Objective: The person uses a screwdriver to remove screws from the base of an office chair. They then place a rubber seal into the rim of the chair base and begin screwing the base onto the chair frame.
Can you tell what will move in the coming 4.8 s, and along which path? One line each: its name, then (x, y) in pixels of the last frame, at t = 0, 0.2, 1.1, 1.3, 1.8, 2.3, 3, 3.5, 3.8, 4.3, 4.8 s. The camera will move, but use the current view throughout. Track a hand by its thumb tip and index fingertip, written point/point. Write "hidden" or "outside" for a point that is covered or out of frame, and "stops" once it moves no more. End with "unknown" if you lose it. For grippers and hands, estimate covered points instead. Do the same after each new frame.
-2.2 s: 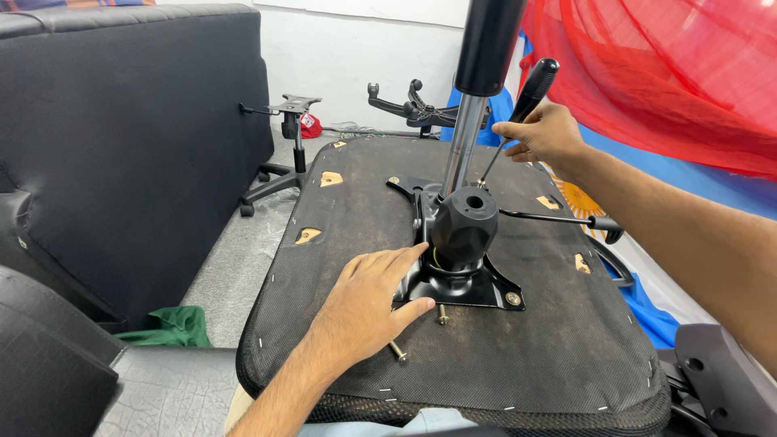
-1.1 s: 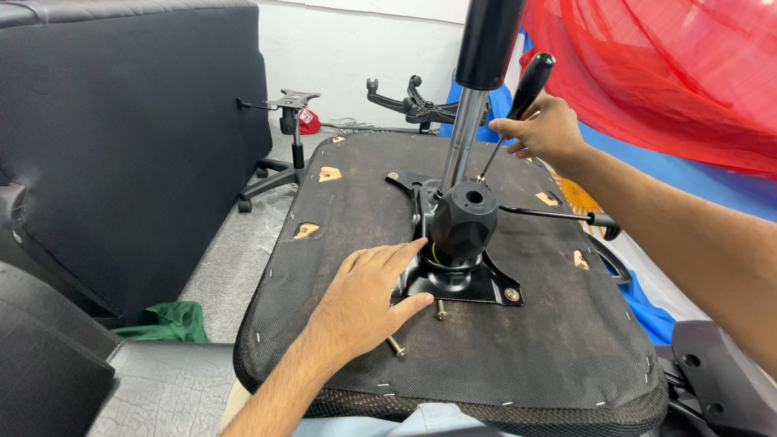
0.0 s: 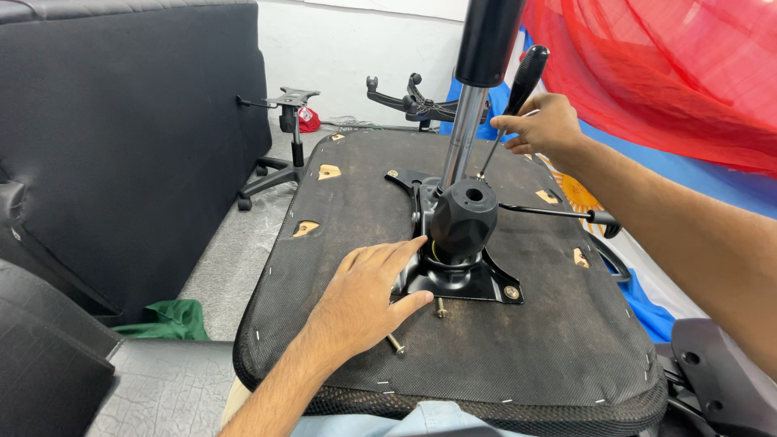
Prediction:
right hand: (497, 123)/(515, 123) (497, 122)/(515, 120) (504, 120)/(519, 124) (504, 117)/(514, 116) (500, 119)/(510, 119) (505, 119)/(510, 112) (498, 120)/(509, 121) (495, 119)/(513, 118) (509, 117)/(507, 108) (506, 120)/(513, 120) (506, 117)/(511, 110)

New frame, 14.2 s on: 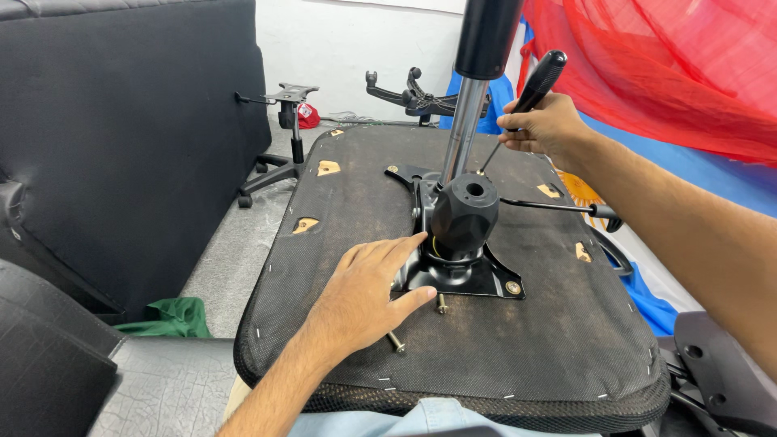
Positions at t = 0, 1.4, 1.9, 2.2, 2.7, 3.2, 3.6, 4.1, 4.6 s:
brass bolt with washer: (441, 303) (441, 303) (457, 302) (450, 306) (412, 300) hidden hidden hidden hidden
left hand: (430, 296)/(417, 238) (447, 344)/(421, 260) (451, 316)/(447, 293) (454, 326)/(459, 307) (443, 305)/(422, 303) (435, 296)/(407, 244) (435, 295)/(386, 234) (432, 296)/(396, 243) (434, 295)/(391, 246)

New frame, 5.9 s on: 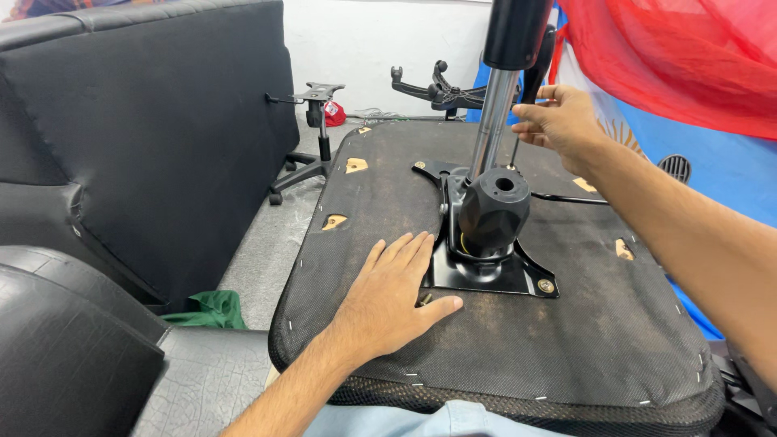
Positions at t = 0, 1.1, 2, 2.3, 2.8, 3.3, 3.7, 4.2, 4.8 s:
black-handled screwdriver: (528, 97) (543, 99) (539, 101) (534, 101) (540, 103) stops
right hand: (517, 108)/(526, 101) (533, 110)/(531, 99) (525, 114)/(531, 111) (528, 113)/(526, 104) (528, 111)/(533, 98) (526, 116)/(534, 111) (530, 114)/(532, 111) (529, 113)/(528, 111) (539, 114)/(533, 105)

